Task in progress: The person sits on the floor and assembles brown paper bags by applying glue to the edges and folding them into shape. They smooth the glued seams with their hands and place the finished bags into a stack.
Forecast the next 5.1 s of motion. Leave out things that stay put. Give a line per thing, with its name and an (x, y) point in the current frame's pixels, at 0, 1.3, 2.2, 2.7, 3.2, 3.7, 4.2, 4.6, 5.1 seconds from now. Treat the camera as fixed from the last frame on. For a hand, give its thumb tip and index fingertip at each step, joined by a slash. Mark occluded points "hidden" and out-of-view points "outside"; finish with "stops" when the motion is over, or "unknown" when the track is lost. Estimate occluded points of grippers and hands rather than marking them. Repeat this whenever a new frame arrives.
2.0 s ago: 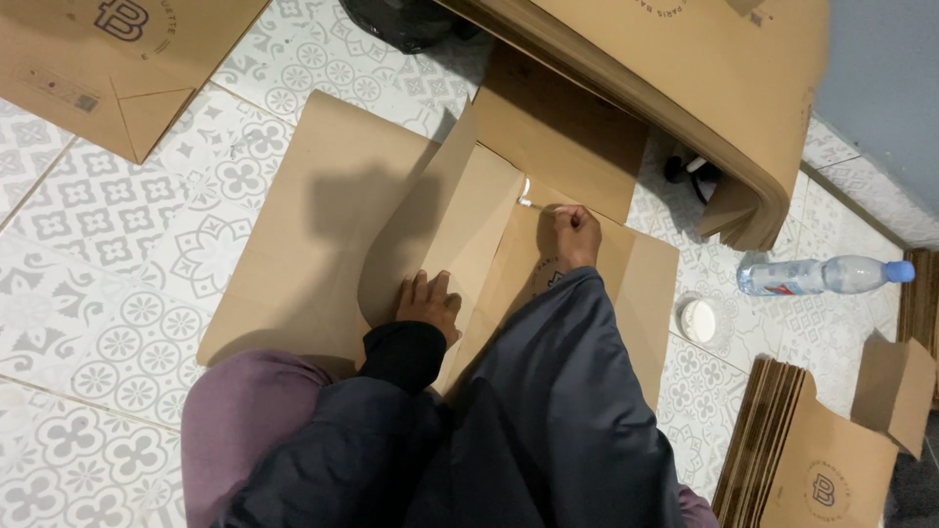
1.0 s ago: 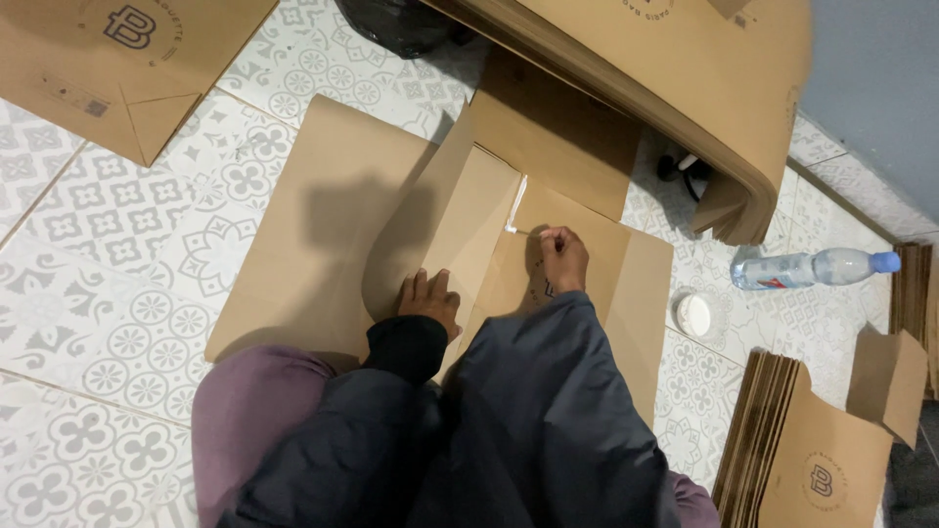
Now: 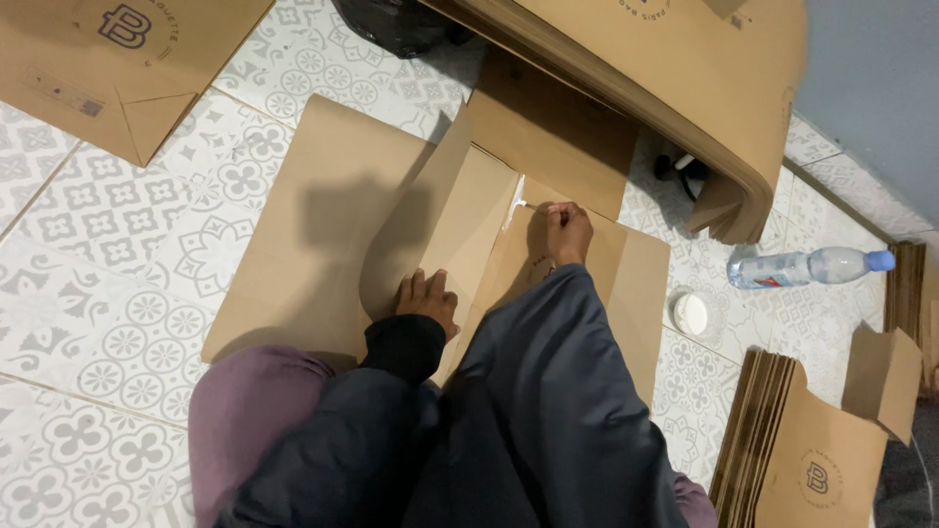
brown paper bag with logo: (493, 252) (493, 266) (507, 264) (503, 270) (507, 266) stops
thin glue applicator stick: (538, 207) (531, 230) (501, 316) (517, 267) (508, 297) (503, 312) (521, 262) (515, 282) (498, 333)
right hand: (556, 210)/(552, 210) (555, 225)/(553, 233) (515, 326)/(514, 321) (531, 274)/(530, 271) (521, 305)/(520, 305) (521, 316)/(519, 315) (541, 266)/(536, 267) (526, 295)/(524, 294) (513, 344)/(512, 342)

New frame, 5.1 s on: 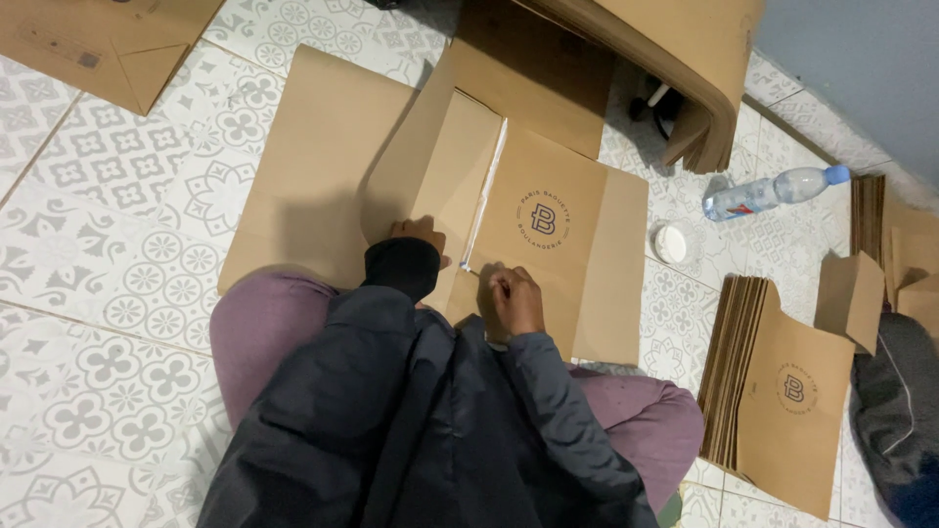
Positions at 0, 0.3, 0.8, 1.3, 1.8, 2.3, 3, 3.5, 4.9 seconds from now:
brown paper bag with logo: (490, 210) (492, 207) (491, 205) (491, 204) (492, 210) (492, 196) (491, 187) stops
left hand: (444, 256)/(432, 246) (421, 213)/(408, 180) (394, 197)/(386, 172) (394, 197)/(388, 169) (497, 387)/(497, 377) (410, 224)/(406, 198) (374, 207)/(373, 178) (377, 205)/(377, 177) (381, 204)/(383, 177)
right hand: (495, 283)/(494, 282) (499, 281)/(497, 281) (494, 280)/(496, 279) (493, 299)/(492, 298) (499, 283)/(501, 280) (483, 303)/(484, 299) (485, 292)/(485, 290) stops

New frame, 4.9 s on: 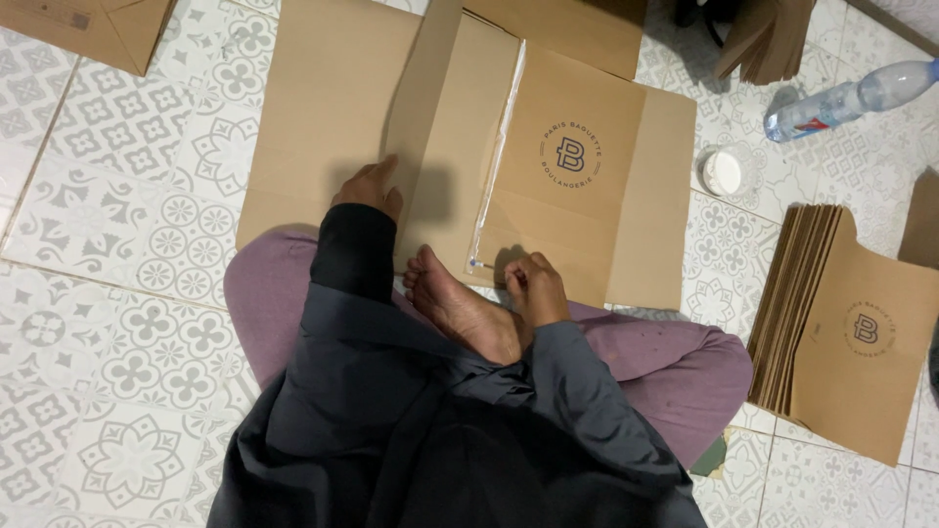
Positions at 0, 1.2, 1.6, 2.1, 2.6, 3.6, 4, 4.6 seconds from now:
brown paper bag with logo: (509, 158) (509, 158) (508, 156) (500, 156) (521, 170) (532, 170) stops
thin glue applicator stick: (493, 267) (496, 233) (490, 244) (525, 169) (724, 196) (744, 197) stops
left hand: (392, 187)/(393, 156) (390, 187)/(394, 150) (386, 185)/(395, 152) (387, 187)/(396, 156) (401, 195)/(407, 176) (452, 212)/(448, 174) (450, 238)/(449, 196) (466, 178)/(453, 134)
right hand: (510, 275)/(510, 272) (511, 241)/(511, 241) (510, 251)/(510, 248) (543, 187)/(542, 181) (726, 206)/(728, 202) (534, 227)/(532, 208) (465, 251)/(475, 214) (461, 264)/(459, 228)

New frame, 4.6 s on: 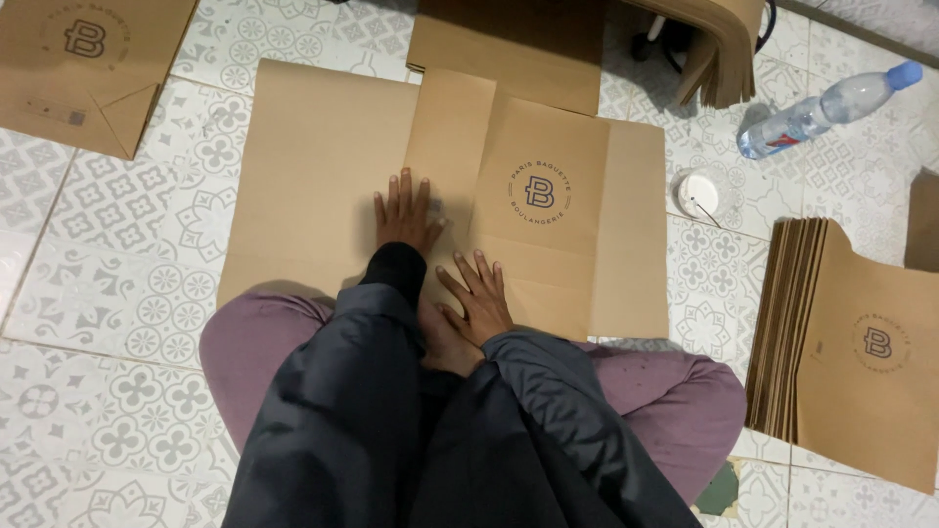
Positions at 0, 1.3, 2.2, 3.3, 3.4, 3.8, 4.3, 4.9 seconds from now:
brown paper bag with logo: (502, 205) (499, 227) (501, 230) (505, 233) (505, 234) (506, 230) (509, 238) (508, 225)
left hand: (443, 221)/(427, 182) (434, 153)/(426, 121) (459, 145)/(452, 111) (459, 146)/(452, 115) (460, 147)/(452, 115) (461, 148)/(452, 114) (460, 199)/(448, 159) (454, 232)/(452, 198)
right hand: (442, 304)/(437, 270) (458, 156)/(467, 125) (465, 154)/(471, 120) (457, 185)/(469, 151) (453, 203)/(466, 166) (444, 252)/(459, 210) (449, 252)/(464, 213) (457, 238)/(469, 204)

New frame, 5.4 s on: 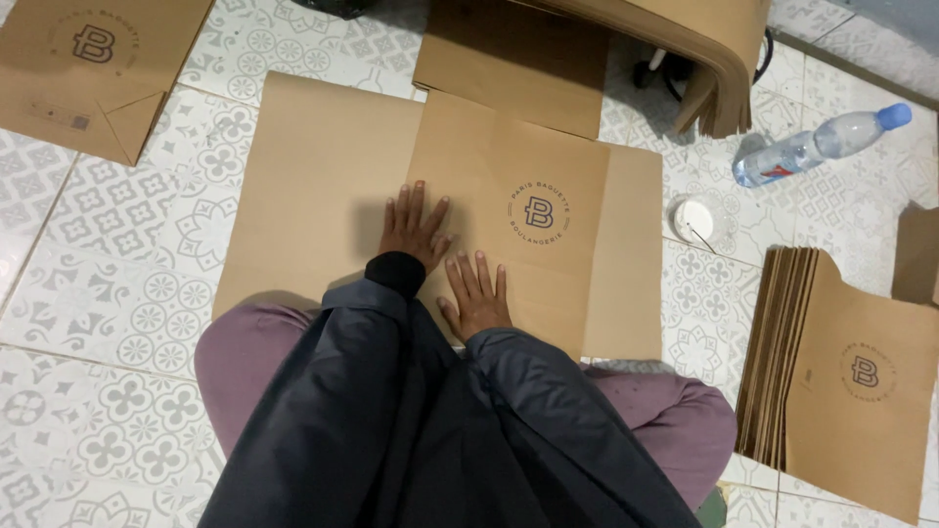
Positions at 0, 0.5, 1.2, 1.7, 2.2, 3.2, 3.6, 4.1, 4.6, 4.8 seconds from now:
brown paper bag with logo: (503, 229) (502, 227) (501, 227) (499, 224) (496, 224) (485, 223) (486, 224) (489, 237) (499, 232) (509, 224)
left hand: (451, 236)/(446, 200) (454, 239)/(447, 200) (460, 247)/(446, 202) (460, 240)/(445, 197) (469, 201)/(460, 168) (474, 129)/(467, 95) (474, 131)/(472, 101) (473, 183)/(478, 152) (458, 260)/(468, 232) (451, 272)/(460, 246)
right hand: (439, 298)/(447, 260) (440, 320)/(441, 281) (442, 319)/(440, 282) (440, 318)/(440, 281) (442, 318)/(435, 281) (431, 331)/(430, 294) (434, 331)/(431, 298) (441, 344)/(436, 315) (458, 345)/(445, 289) (444, 325)/(452, 277)

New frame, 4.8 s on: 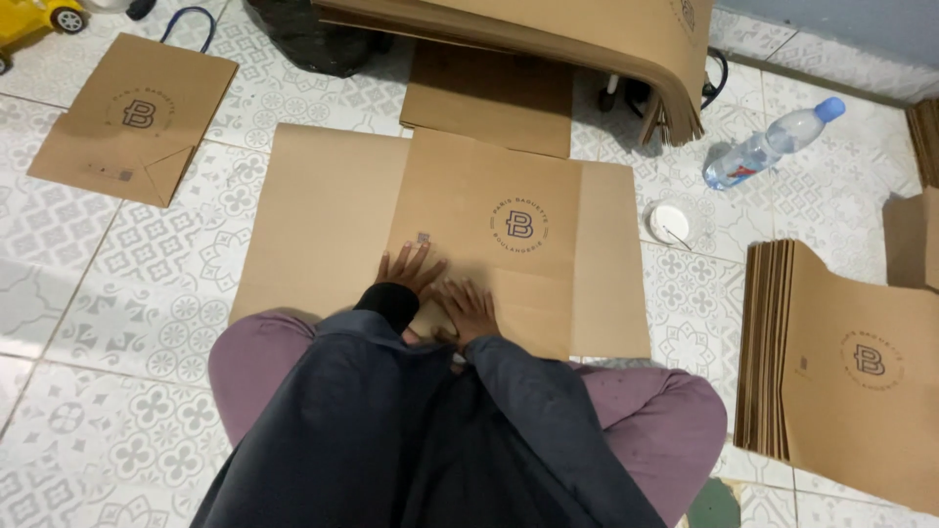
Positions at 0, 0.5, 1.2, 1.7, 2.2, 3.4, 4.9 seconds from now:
brown paper bag with logo: (486, 238) (488, 235) (489, 233) (491, 228) (504, 234) (513, 214) (492, 137)
left hand: (436, 285)/(444, 262) (435, 303)/(444, 265) (435, 311)/(444, 264) (440, 307)/(447, 260) (434, 263)/(417, 233) (422, 246)/(417, 217) (388, 189)/(378, 186)
right hand: (432, 333)/(437, 290) (445, 335)/(445, 308) (453, 283)/(457, 258) (460, 340)/(461, 346) (579, 306)/(599, 296) (599, 291)/(608, 276) (574, 227)/(584, 219)

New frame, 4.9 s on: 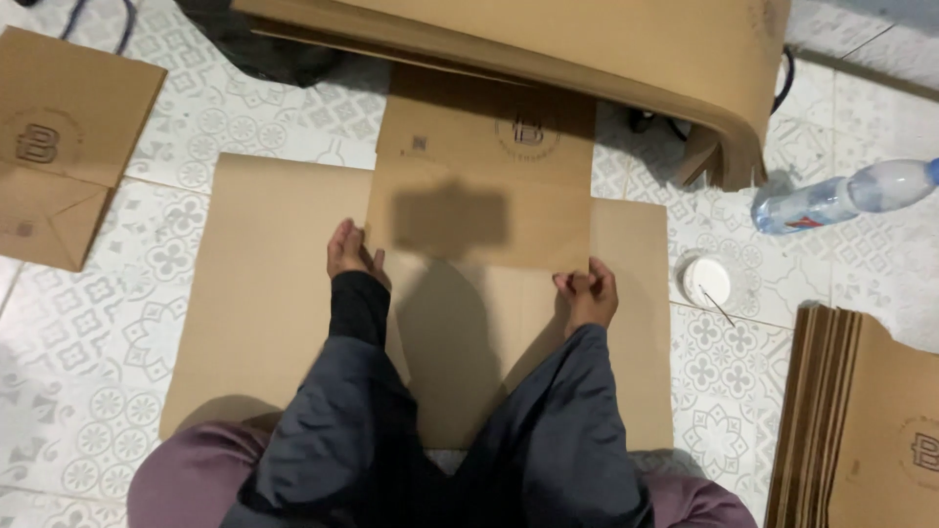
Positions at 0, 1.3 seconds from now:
left hand: (356, 229)/(346, 221) (380, 254)/(363, 231)

